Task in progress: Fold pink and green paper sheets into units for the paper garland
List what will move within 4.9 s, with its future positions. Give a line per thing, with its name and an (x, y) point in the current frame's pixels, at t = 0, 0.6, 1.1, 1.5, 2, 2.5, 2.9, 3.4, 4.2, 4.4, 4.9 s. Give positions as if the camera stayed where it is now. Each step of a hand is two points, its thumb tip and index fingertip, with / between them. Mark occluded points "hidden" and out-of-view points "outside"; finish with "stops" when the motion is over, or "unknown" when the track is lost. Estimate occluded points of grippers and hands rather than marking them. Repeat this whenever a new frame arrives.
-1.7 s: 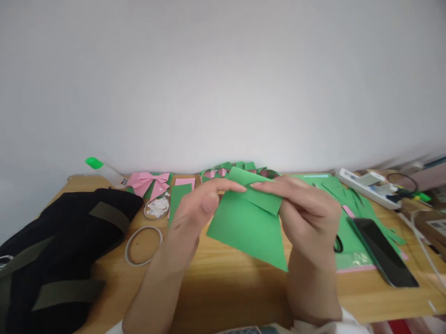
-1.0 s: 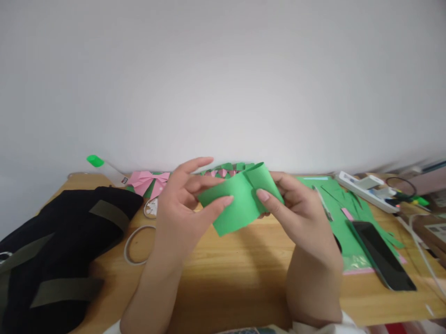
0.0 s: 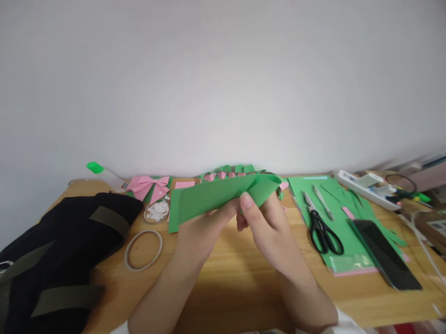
green paper sheet: (229, 193) (227, 188) (227, 189) (226, 192) (226, 195) (228, 198) (223, 194) (223, 194) (241, 180) (246, 190) (269, 172)
left hand: (244, 196)/(235, 199) (246, 200)/(242, 183) (251, 201)/(249, 188) (252, 202)/(248, 187) (252, 204)/(252, 191) (251, 203)/(254, 196) (246, 199)/(237, 180) (246, 201)/(230, 181) (238, 198)/(235, 196) (239, 201)/(240, 194) (241, 191)/(232, 181)
right hand: (240, 196)/(242, 196) (266, 197)/(266, 205) (267, 197)/(268, 209) (264, 201)/(266, 214) (263, 200)/(266, 213) (262, 199)/(269, 213) (263, 195)/(268, 187) (262, 194)/(261, 206) (252, 200)/(265, 216) (248, 202)/(257, 213) (248, 188)/(246, 189)

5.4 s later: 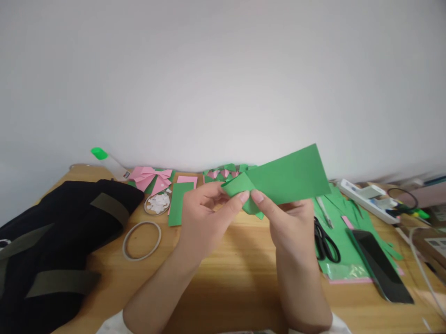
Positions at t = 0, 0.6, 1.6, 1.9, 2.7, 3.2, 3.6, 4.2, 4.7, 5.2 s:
green paper sheet: (280, 181) (284, 186) (291, 190) (311, 183) (290, 195) (277, 189) (256, 218) (243, 226) (246, 221) (257, 197)
left hand: (248, 192)/(248, 199) (227, 181)/(230, 189) (231, 185)/(231, 191) (263, 209)/(266, 230) unknown
right hand: (252, 192)/(255, 186) (255, 191)/(256, 183) (260, 195)/(259, 182) (277, 188)/(277, 190) (263, 206)/(263, 193) (286, 184)/(295, 168) (252, 201)/(248, 207) (256, 203)/(254, 212) (258, 199)/(255, 208) (284, 189)/(284, 195)

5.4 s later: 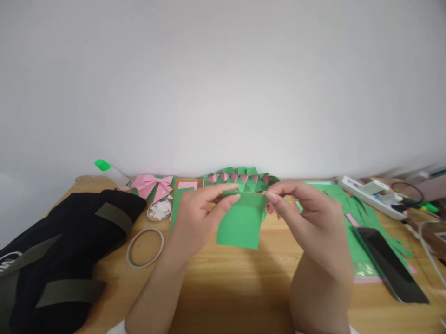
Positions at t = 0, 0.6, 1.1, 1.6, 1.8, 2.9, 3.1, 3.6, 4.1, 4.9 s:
green paper sheet: (241, 220) (236, 217) (243, 195) (244, 193) (241, 192) (239, 192) (238, 192) (238, 192) (235, 189) (239, 193)
left hand: (234, 194)/(238, 190) (221, 180)/(224, 174) (230, 199)/(236, 183) (247, 215)/(241, 182) (244, 211)/(239, 183) (237, 204)/(235, 183) (235, 203)/(234, 183) (235, 203)/(234, 183) (233, 199)/(231, 183) (240, 201)/(234, 175)
right hand: (269, 194)/(269, 201) (267, 209)/(252, 197) (262, 211)/(266, 218) (262, 207)/(269, 218) (261, 204)/(269, 216) (254, 201)/(266, 216) (254, 201)/(266, 216) (253, 201)/(265, 215) (247, 201)/(256, 203) (237, 212)/(252, 225)

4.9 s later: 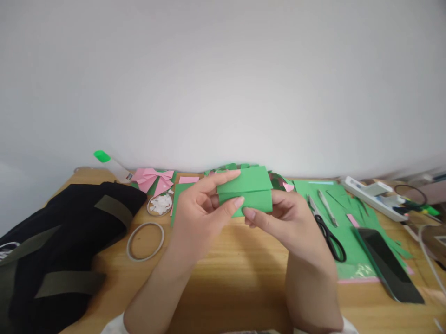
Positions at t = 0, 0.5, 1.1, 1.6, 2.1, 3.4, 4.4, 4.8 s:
green paper sheet: (245, 190) (248, 190) (248, 192) (264, 180) (267, 193) (230, 171) (251, 199) (249, 198)
left hand: (246, 198)/(241, 172) (240, 198)/(246, 192) (239, 197)/(244, 196) (255, 204)/(235, 166) (253, 204)/(239, 171) (229, 191)/(231, 193) (226, 181)/(225, 188) (241, 191)/(234, 173)
right hand: (243, 209)/(257, 224) (243, 215)/(252, 224) (245, 217)/(256, 229) (254, 203)/(262, 217) (260, 207)/(268, 224) (274, 204)/(278, 209) (256, 205)/(254, 216) (263, 191)/(258, 206)

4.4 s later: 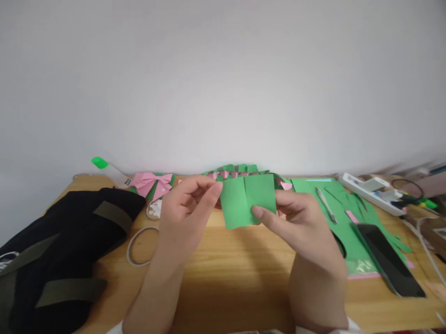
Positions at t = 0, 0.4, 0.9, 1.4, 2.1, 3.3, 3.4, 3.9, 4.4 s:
green paper sheet: (247, 199) (244, 199) (242, 199) (238, 196) (250, 196) (262, 206) (264, 207) (264, 202) (273, 209)
left hand: (221, 183)/(221, 190) (237, 192)/(229, 175) (227, 187)/(215, 179) (240, 206)/(237, 182) (251, 230)/(255, 191) (249, 213)/(268, 210) (250, 214)/(261, 204) (244, 206)/(255, 205) (248, 210)/(250, 204)
right hand: (252, 206)/(251, 217) (258, 191)/(254, 207) (257, 203)/(257, 180) (257, 200)/(260, 185) (272, 186)/(273, 174) (257, 210)/(265, 211) (260, 206)/(267, 211) (256, 210)/(263, 214) (262, 206)/(271, 213)

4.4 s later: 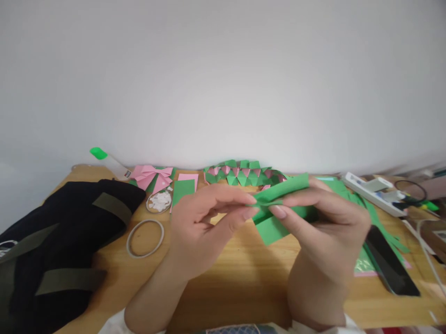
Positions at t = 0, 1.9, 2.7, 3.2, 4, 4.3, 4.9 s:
green paper sheet: (279, 206) (279, 208) (279, 209) (278, 207) (271, 208) (268, 206) (262, 225)
left hand: (252, 207)/(256, 201) (263, 215)/(266, 201) (262, 212)/(264, 203) (263, 210)/(262, 203) (253, 195)/(253, 192) (251, 193)/(250, 191) (251, 205)/(256, 209)

